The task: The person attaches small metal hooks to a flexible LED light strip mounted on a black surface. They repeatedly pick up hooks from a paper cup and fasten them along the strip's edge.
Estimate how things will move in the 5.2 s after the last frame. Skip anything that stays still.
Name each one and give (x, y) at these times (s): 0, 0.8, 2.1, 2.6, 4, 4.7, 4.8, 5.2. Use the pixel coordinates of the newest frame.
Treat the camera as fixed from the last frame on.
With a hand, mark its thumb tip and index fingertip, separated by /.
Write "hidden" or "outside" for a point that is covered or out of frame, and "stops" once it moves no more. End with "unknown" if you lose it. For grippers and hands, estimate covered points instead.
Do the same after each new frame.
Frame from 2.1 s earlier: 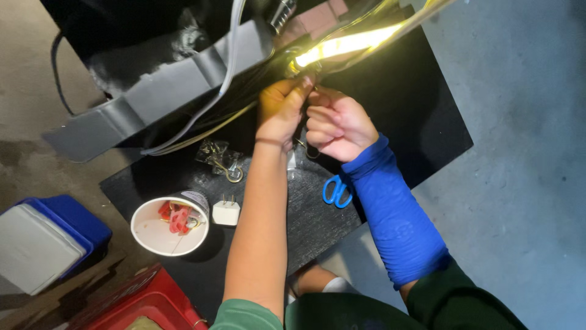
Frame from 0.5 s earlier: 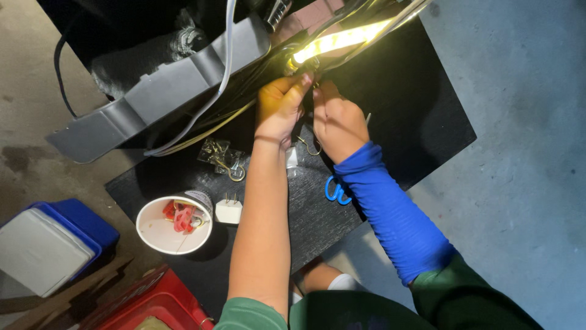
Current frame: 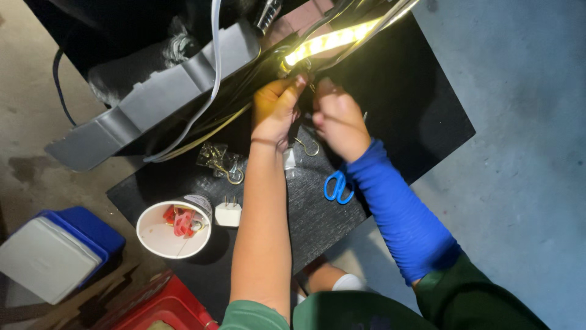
left hand: (301, 77)/(307, 82) (302, 76)/(306, 78) (298, 76)/(303, 78) (296, 75)/(299, 78) (282, 89)/(293, 90) (287, 90)/(296, 94) (285, 92)/(296, 96) (288, 96)/(293, 98)
right hand: (319, 87)/(318, 102) (314, 85)/(317, 94) (312, 85)/(304, 90) (311, 97)/(312, 89) (303, 91)/(302, 88) (305, 88)/(303, 89) (304, 91)/(301, 98) (309, 92)/(313, 82)

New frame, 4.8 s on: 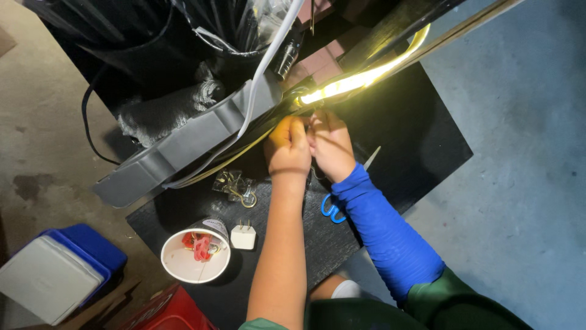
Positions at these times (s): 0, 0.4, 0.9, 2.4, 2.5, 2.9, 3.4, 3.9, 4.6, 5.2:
left hand: (297, 120)/(306, 123) (299, 123)/(303, 124) (292, 116)/(305, 123) (293, 118)/(305, 132) (294, 117)/(305, 132) (295, 115)/(306, 130) (305, 117)/(311, 112) (312, 118)/(309, 115) stops
right hand: (314, 118)/(310, 124) (319, 120)/(322, 110) (316, 124)/(313, 122) (310, 131)/(311, 126) (313, 121)/(314, 118) (317, 118)/(318, 122) (322, 108)/(324, 125) (334, 118)/(336, 121) (319, 120)/(318, 135) (327, 135)/(325, 132)

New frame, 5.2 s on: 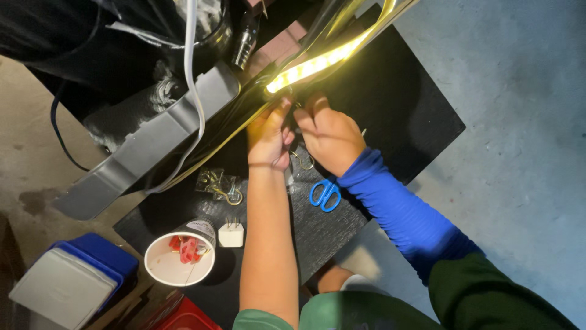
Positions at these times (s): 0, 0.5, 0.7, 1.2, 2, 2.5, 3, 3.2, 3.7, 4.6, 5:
right hand: (302, 119)/(301, 116) (299, 102)/(296, 117) (294, 109)/(296, 123) (299, 119)/(305, 116) (303, 97)/(307, 114) (305, 93)/(307, 112) (299, 115)/(306, 114) (300, 102)/(298, 108) (306, 102)/(302, 118) (307, 108)/(309, 118) (307, 93)/(305, 107)

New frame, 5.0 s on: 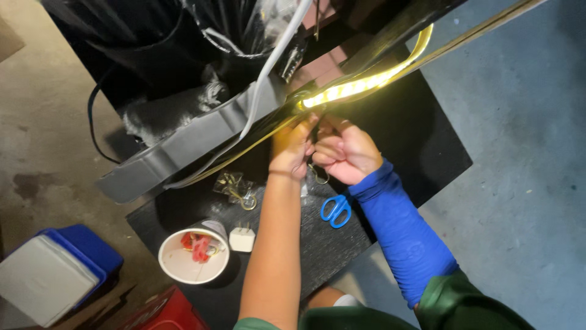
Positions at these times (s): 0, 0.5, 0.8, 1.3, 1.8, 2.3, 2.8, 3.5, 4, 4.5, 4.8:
brass screw hook: (322, 118) (324, 116) (323, 116) (326, 113) (328, 114) (328, 113) (326, 115) (325, 114) (328, 113) (328, 112) (331, 107)
left hand: (315, 116)/(314, 113) (319, 113)/(317, 110) (318, 110)/(320, 109) (320, 107)/(322, 105) (324, 107)/(327, 105) (326, 106)/(327, 105) (324, 108)/(327, 109) (321, 107)/(322, 107) (326, 104)/(326, 104) stops
right hand: (330, 113)/(328, 126) (328, 124)/(327, 123) (330, 114)/(326, 128) (330, 128)/(333, 121) (336, 113)/(341, 128) (331, 114)/(331, 114) (330, 116)/(336, 124) (330, 111)/(327, 123) (331, 121)/(329, 116) (336, 104)/(331, 121) (330, 113)/(331, 120)

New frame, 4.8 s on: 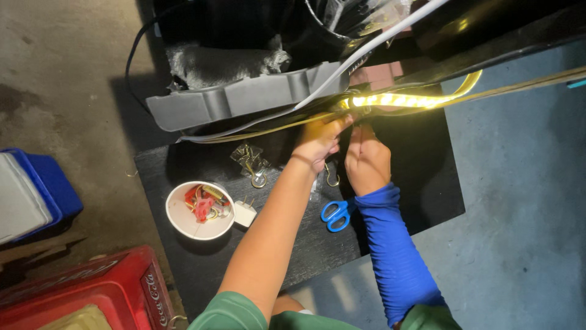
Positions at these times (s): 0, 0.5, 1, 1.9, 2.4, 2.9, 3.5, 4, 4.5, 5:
right hand: (357, 128)/(354, 135) (360, 131)/(355, 136) (357, 129)/(358, 147) (360, 129)/(355, 139) (355, 131)/(350, 145) (366, 123)/(373, 142) (356, 132)/(349, 140) (362, 130)/(354, 140) (362, 131)/(357, 147) (362, 125)/(362, 134)

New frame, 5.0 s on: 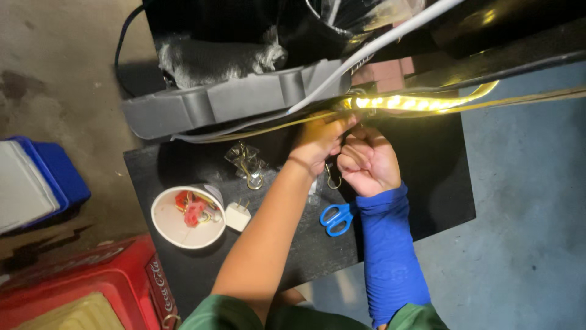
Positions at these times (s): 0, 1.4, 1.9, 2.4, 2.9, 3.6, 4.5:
brass screw hook: (358, 126) (373, 131) (379, 127) (319, 204) stops
brass screw hook: (332, 178) (332, 178) (332, 178) (332, 178) (343, 164) (345, 135) (346, 132)
left hand: (354, 117)/(355, 119) (338, 117)/(336, 125) (309, 133)/(300, 132) (305, 131)/(300, 117) (328, 137)/(327, 122) (343, 124)/(339, 131) (346, 117)/(349, 120)
right hand: (367, 122)/(366, 133) (364, 130)/(367, 129) (367, 126)/(370, 123) (331, 192)/(340, 174) (342, 178)/(347, 173) (355, 133)/(357, 120) (358, 124)/(350, 132)

